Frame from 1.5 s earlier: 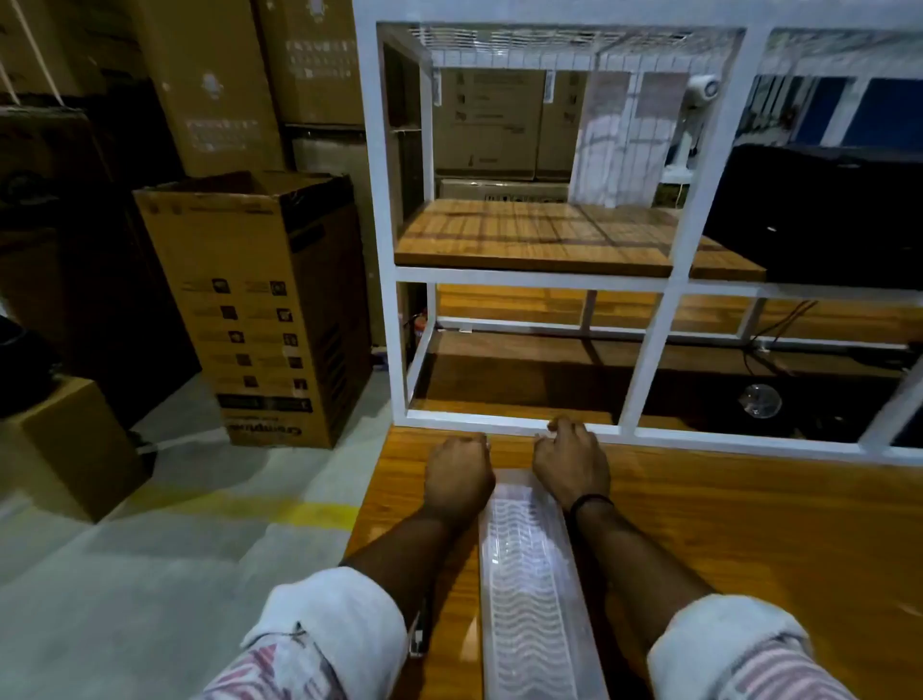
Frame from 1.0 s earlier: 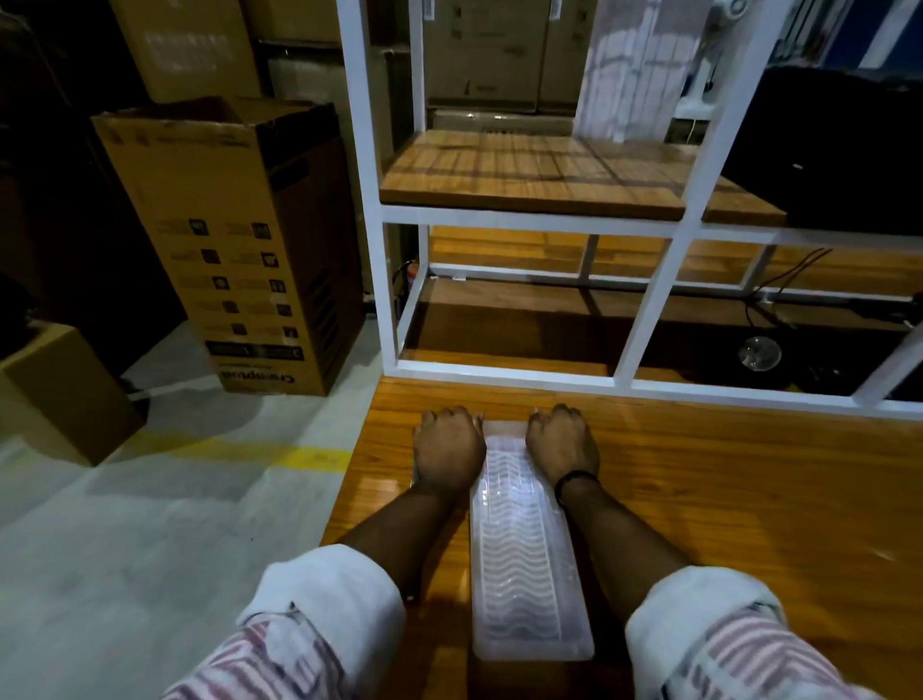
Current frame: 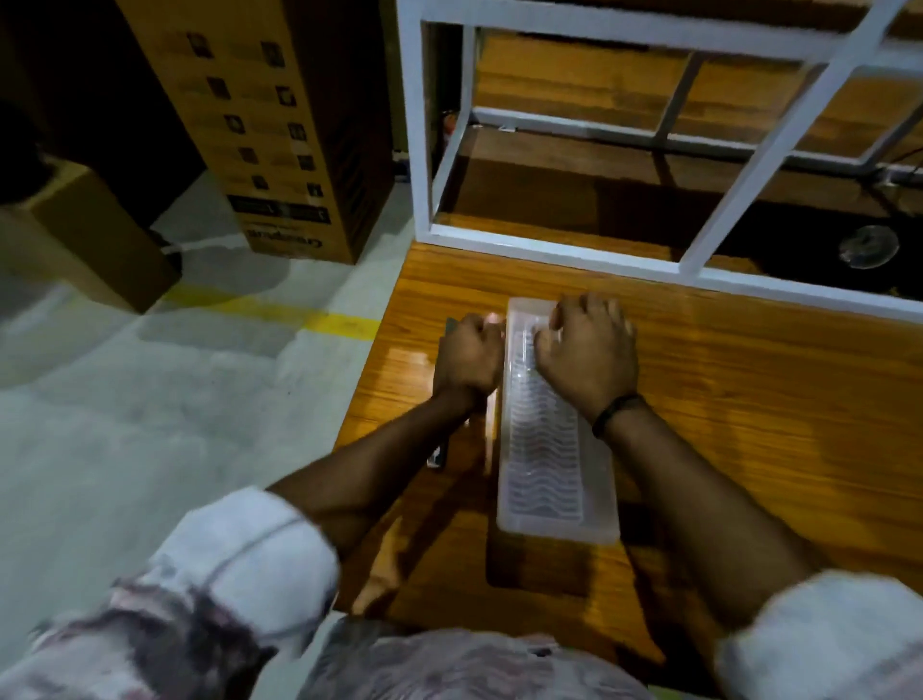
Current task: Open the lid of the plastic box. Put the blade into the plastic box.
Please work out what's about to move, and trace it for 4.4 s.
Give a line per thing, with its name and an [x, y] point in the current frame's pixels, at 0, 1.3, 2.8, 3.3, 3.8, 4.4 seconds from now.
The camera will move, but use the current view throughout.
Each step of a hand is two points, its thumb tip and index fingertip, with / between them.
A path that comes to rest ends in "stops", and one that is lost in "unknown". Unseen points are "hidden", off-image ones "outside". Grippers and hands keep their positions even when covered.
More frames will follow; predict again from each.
clear plastic box lid: [554, 413] [554, 406] [651, 429] stops
left hand: [493, 315]/[500, 341] [497, 368]/[520, 386] [502, 395]/[515, 380] [450, 393]/[431, 402] [460, 391]/[426, 401] [457, 378]/[441, 395]
right hand: [532, 336]/[558, 321] [476, 489]/[538, 391] [678, 458]/[691, 440] [582, 393]/[585, 355] [462, 366]/[464, 356] [488, 342]/[485, 338]

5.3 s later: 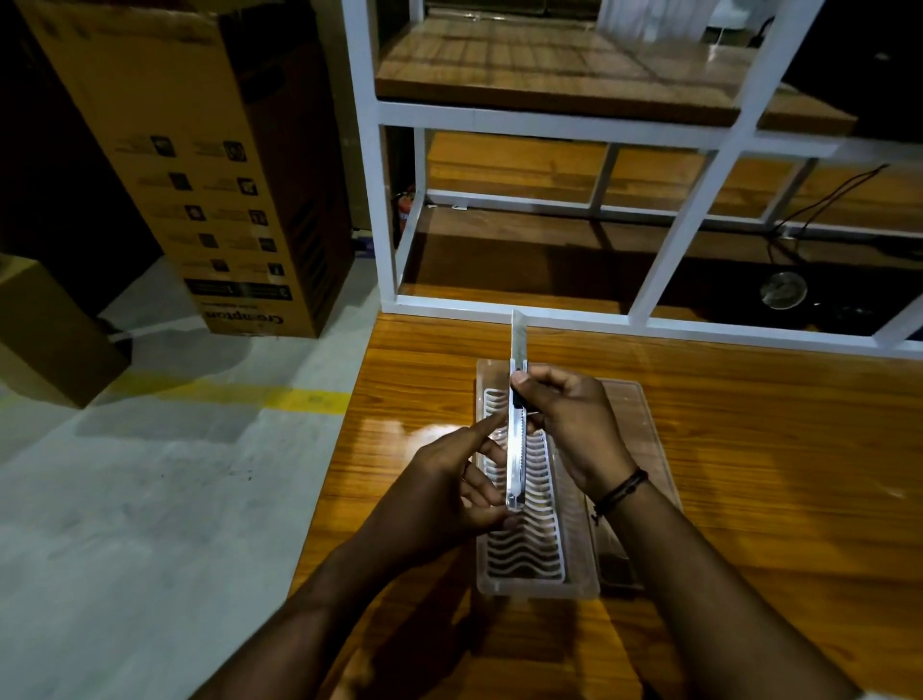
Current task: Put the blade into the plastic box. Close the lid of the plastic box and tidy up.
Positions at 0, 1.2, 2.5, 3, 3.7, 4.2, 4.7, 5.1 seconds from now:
clear plastic box lid: [635, 469] [635, 469] [635, 469] [635, 469] [632, 465] [553, 448] [511, 453] [517, 460]
silver utility knife blade: [516, 430] [511, 410] [519, 452] [511, 471] stops
left hand: [507, 519]/[509, 405] [519, 491]/[498, 382] [493, 468]/[491, 411] [491, 468]/[485, 414] [479, 466]/[474, 421] [482, 462]/[468, 415] [461, 453]/[472, 420] [474, 475]/[490, 427]
right hand: [517, 377]/[508, 382] [513, 427]/[515, 376] [513, 481]/[519, 431] [567, 436]/[560, 409] [625, 468]/[630, 449] [518, 454]/[542, 408] [475, 501]/[521, 426] [495, 509]/[525, 435]

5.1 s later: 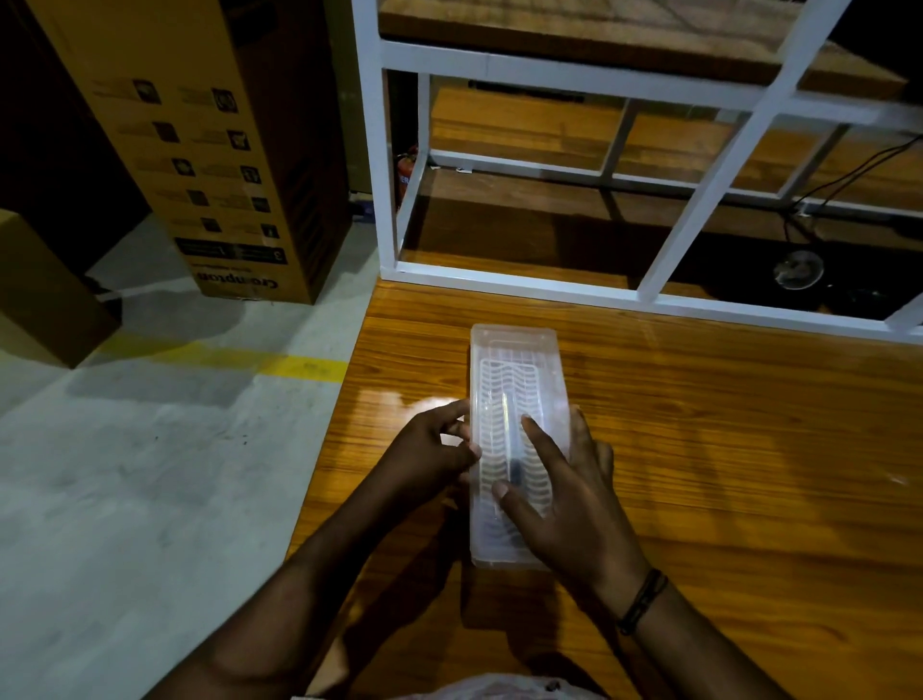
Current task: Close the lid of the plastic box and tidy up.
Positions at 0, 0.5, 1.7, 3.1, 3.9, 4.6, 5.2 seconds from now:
left hand: [475, 452]/[494, 402] [473, 465]/[487, 367] [468, 465]/[493, 361] [458, 511]/[486, 385] [481, 322]/[477, 339] [473, 368]/[468, 396] [478, 397]/[466, 414]
right hand: [497, 487]/[530, 412] [491, 486]/[529, 412] [500, 392]/[539, 343] [500, 409]/[518, 361] [544, 335]/[544, 353] [554, 393]/[545, 409] [558, 418]/[558, 404]

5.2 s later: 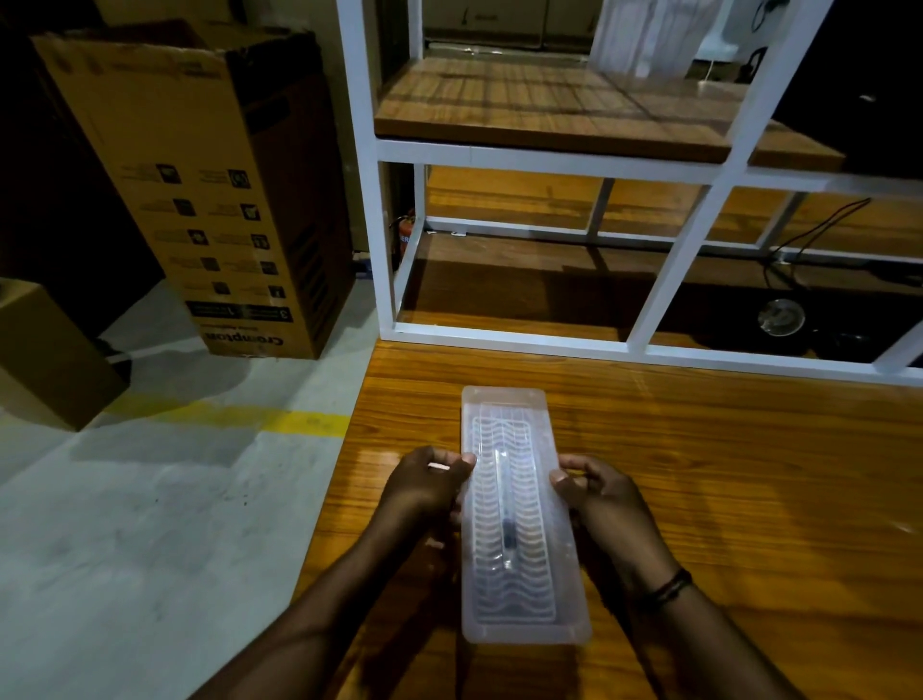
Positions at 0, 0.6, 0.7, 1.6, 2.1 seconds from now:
left hand: [474, 454]/[462, 472] [476, 486]/[461, 487] [477, 488]/[460, 481] [480, 609]/[468, 529] [473, 619]/[466, 449]
right hand: [552, 474]/[553, 460] [551, 498]/[552, 464] [550, 506]/[560, 461] [558, 614]/[552, 506] [560, 611]/[560, 445]

